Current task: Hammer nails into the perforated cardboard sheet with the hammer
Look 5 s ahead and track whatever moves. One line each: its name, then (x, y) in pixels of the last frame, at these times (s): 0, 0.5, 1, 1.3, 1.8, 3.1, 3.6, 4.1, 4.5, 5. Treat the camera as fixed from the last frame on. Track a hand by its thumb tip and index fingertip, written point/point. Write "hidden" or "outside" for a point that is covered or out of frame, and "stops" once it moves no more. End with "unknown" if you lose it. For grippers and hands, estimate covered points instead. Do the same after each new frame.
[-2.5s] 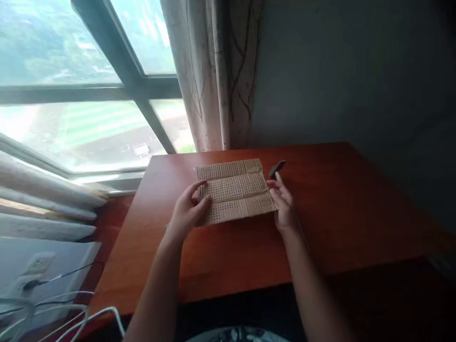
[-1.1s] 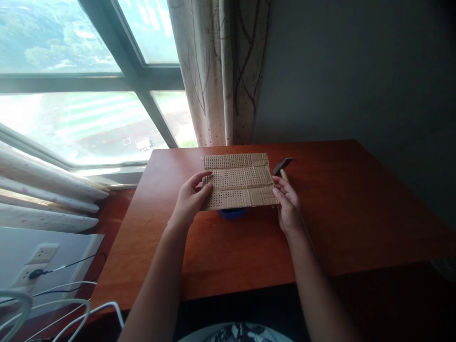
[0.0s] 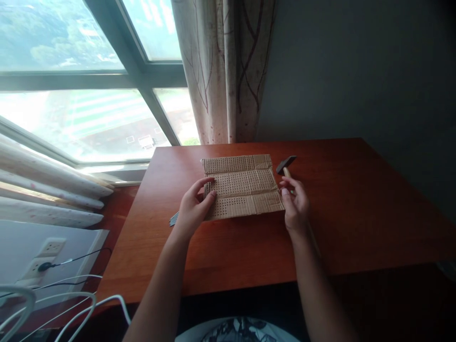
small steel nail: hidden hidden hidden hidden hidden hidden (176, 208) (234, 198) (244, 198) (244, 201)
left hand: (220, 192)/(215, 181) (228, 214)/(234, 207) (231, 219)/(239, 212) (232, 218)/(239, 211) (189, 218)/(191, 210) (175, 212)/(177, 214) (177, 208)/(173, 214) (234, 201)/(231, 199) (241, 200)/(242, 200) (240, 201)/(241, 201)
right hand: (285, 191)/(284, 180) (249, 205)/(244, 194) (249, 206)/(244, 196) (249, 205)/(244, 196) (246, 207)/(244, 197) (264, 246)/(254, 242) (263, 242)/(255, 240) stops

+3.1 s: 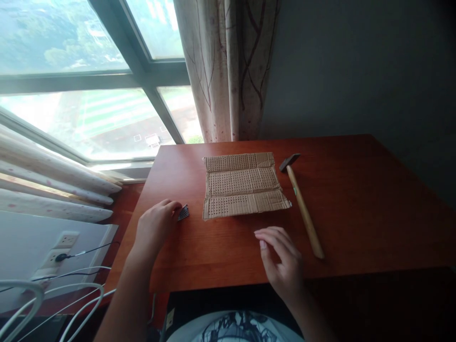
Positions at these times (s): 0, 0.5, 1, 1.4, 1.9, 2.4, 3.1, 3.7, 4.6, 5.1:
wooden-handled hammer: (297, 191) (297, 191) (297, 191) (297, 191) (297, 191) (297, 191) (297, 191) (297, 191) (308, 183) (304, 201)
small steel nail: hidden (180, 204) (236, 196) (247, 196) stops
left hand: (179, 209)/(180, 211) (181, 204)/(177, 210) (235, 199)/(232, 197) (242, 198)/(243, 198) (242, 199)/(243, 199) (242, 199)/(243, 198) (242, 200)/(245, 200) (242, 200)/(246, 200) stops
right hand: (265, 244)/(256, 240) (265, 240)/(257, 237) (264, 238)/(256, 236) (264, 237)/(256, 235) (264, 238)/(256, 236) (264, 237)/(256, 235) (263, 238)/(255, 236) (281, 232)/(273, 229) (304, 186)/(309, 194) (304, 210)/(298, 209)

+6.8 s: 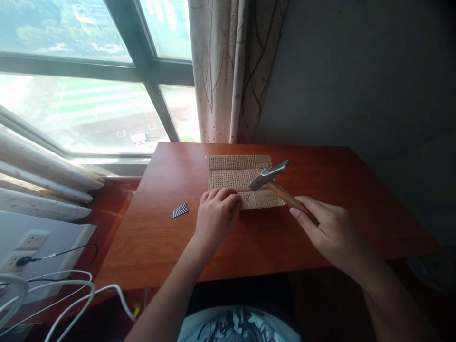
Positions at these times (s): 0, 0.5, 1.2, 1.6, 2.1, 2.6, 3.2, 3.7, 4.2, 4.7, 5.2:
wooden-handled hammer: (295, 203) (284, 208) (350, 202) (351, 199) (340, 178) (328, 169) (327, 171) (333, 174) stops
small steel nail: hidden hidden hidden hidden hidden hidden hidden (219, 201) (244, 194) stops
left hand: (236, 203)/(240, 202) (236, 203)/(240, 203) (237, 203)/(240, 203) (236, 203)/(240, 203) (220, 201)/(226, 195) (177, 217)/(177, 217) (181, 216)/(178, 223) (216, 209)/(215, 202) (239, 197)/(243, 194) stops
right hand: (293, 210)/(288, 210) (286, 214)/(280, 215) (328, 190)/(325, 212) (328, 190)/(326, 208) (328, 167)/(325, 190) (315, 158)/(312, 181) (313, 162)/(310, 184) (314, 164)/(314, 186) stops

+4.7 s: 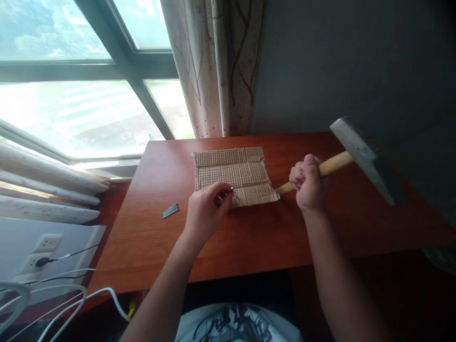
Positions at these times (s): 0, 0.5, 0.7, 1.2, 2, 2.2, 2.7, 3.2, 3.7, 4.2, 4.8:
wooden-handled hammer: (328, 167) (329, 167) (329, 166) (330, 168) (330, 167) (330, 167) (329, 166) (328, 167) (284, 187) (276, 193) (278, 193)
right hand: (307, 155)/(308, 180) (308, 155)/(310, 180) (307, 154)/(309, 180) (308, 156)/(310, 181) (310, 155)/(310, 180) (309, 155)/(310, 180) (307, 155)/(309, 181) (307, 153)/(308, 179) (270, 188)/(284, 200) (267, 194)/(285, 209) (264, 194)/(283, 209)

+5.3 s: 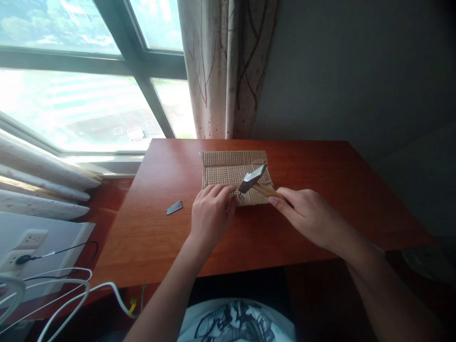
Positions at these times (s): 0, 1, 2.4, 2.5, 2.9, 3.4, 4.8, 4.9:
wooden-handled hammer: (279, 198) (275, 196) (315, 171) (315, 171) (324, 170) (321, 170) stops
small steel nail: hidden hidden hidden hidden hidden hidden (202, 202) (212, 197)
left hand: (233, 197)/(236, 192) (233, 202)/(235, 199) (233, 202)/(234, 199) (231, 203)/(235, 197) (181, 208)/(181, 203) (176, 214)/(176, 212) (201, 209)/(199, 202) (209, 204)/(207, 197)
right hand: (269, 198)/(283, 213) (264, 197)/(279, 211) (301, 162)/(302, 185) (299, 161)/(302, 184) (303, 162)/(307, 184) stops

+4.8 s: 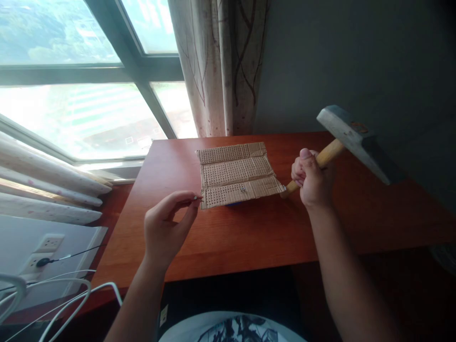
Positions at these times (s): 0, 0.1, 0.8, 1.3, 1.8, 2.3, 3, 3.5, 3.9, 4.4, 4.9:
wooden-handled hammer: (323, 159) (322, 159) (315, 154) (310, 158) (316, 158) (319, 159) (321, 159) (322, 159) (322, 159) (321, 160) (311, 159)
small steel nail: (199, 198) (208, 192) (189, 194) (197, 193) (230, 186) (235, 186) stops
left hand: (197, 205)/(196, 198) (205, 199)/(203, 192) (188, 192)/(182, 190) (197, 194)/(191, 190) (228, 189)/(229, 188) (232, 187)/(233, 185) stops
right hand: (304, 149)/(308, 175) (303, 149)/(307, 174) (296, 147)/(301, 171) (291, 149)/(296, 176) (295, 151)/(300, 177) (297, 151)/(302, 178) (299, 152)/(303, 179) (299, 153)/(304, 179) (299, 152)/(304, 178) (298, 152)/(304, 179) (291, 153)/(299, 176)

